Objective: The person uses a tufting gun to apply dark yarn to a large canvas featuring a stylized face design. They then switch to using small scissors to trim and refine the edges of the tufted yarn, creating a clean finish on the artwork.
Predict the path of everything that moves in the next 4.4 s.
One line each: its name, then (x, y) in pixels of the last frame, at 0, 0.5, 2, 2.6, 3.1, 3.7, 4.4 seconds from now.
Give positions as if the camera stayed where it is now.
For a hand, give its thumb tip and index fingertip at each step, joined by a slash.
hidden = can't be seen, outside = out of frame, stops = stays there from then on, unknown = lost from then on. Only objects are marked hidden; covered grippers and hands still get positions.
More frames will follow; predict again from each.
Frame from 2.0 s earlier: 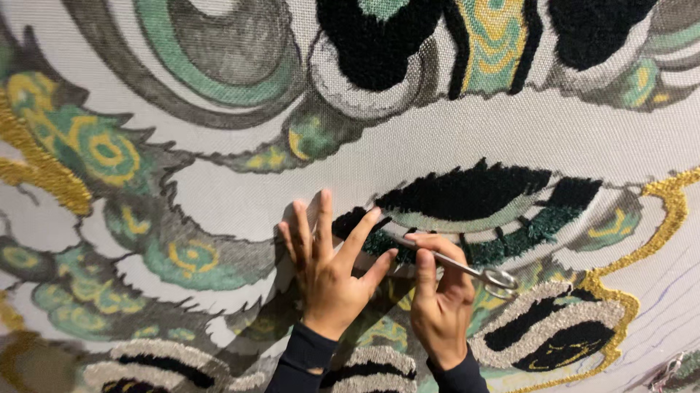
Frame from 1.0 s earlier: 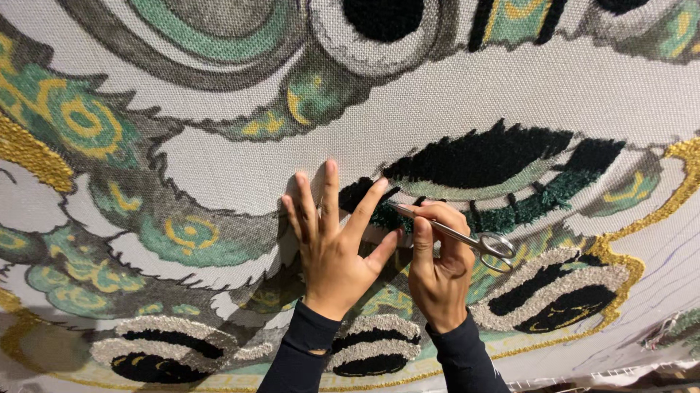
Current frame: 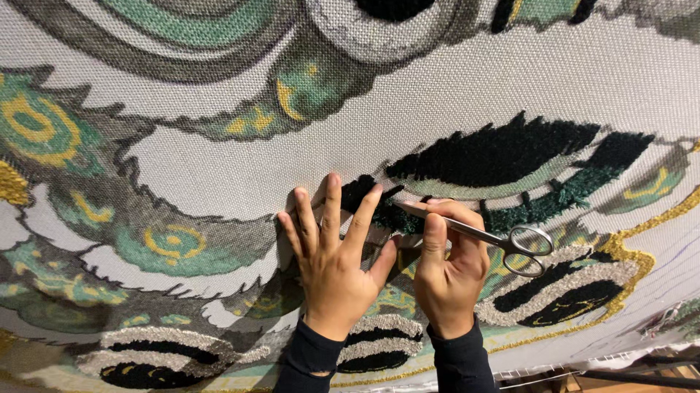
small silver scissors: (479, 234) (453, 234) (471, 245) (467, 246) (446, 235) (459, 246) (460, 245)
right hand: (434, 219)/(433, 206) (411, 213)/(413, 202) (425, 224)/(423, 214) (423, 221)/(421, 212) (406, 212)/(410, 200) (416, 223)/(417, 211) (418, 222)/(418, 212)

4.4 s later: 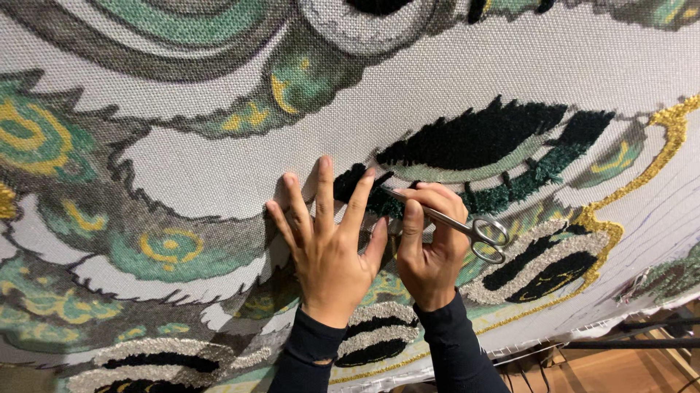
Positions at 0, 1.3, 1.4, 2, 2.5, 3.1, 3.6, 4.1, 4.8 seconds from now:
left hand: (384, 220)/(372, 175) (386, 214)/(372, 174) (386, 214)/(372, 174) (375, 206)/(373, 170) (360, 200)/(373, 172) (371, 198)/(372, 174) (367, 198)/(372, 174) (379, 198)/(374, 175) (379, 198)/(372, 167)

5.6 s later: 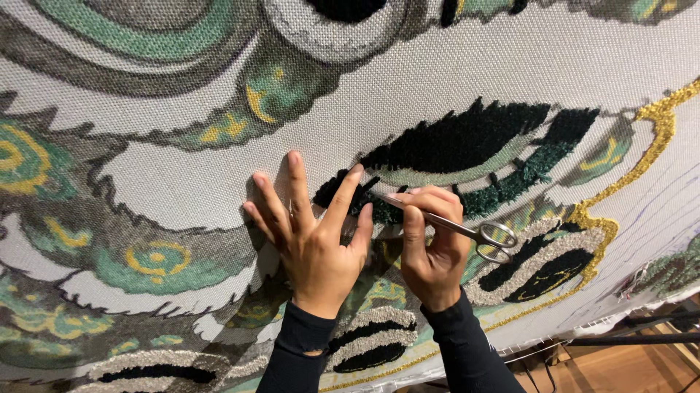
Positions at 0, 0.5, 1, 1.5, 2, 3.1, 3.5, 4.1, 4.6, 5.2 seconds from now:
small silver scissors: (451, 225) (432, 219) (449, 225) (435, 222) (447, 225) stops

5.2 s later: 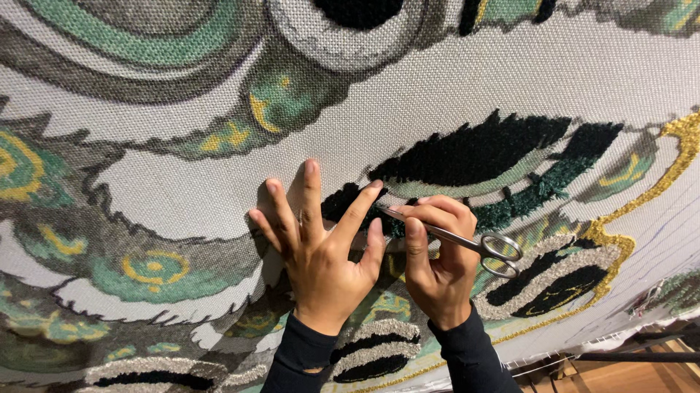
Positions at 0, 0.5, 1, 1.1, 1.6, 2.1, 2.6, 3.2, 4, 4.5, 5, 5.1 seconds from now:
small silver scissors: (457, 240) (441, 242) (456, 241) (453, 240) (437, 241) (453, 244) (453, 246) (462, 247) (455, 243) stops

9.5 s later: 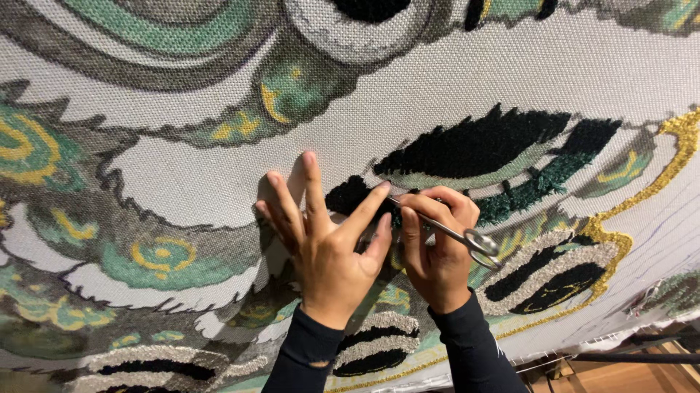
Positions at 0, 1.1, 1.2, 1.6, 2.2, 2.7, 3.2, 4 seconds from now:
small silver scissors: (448, 231) (458, 229) (449, 228) (465, 232) (458, 233) (459, 233) (453, 230) (464, 229)

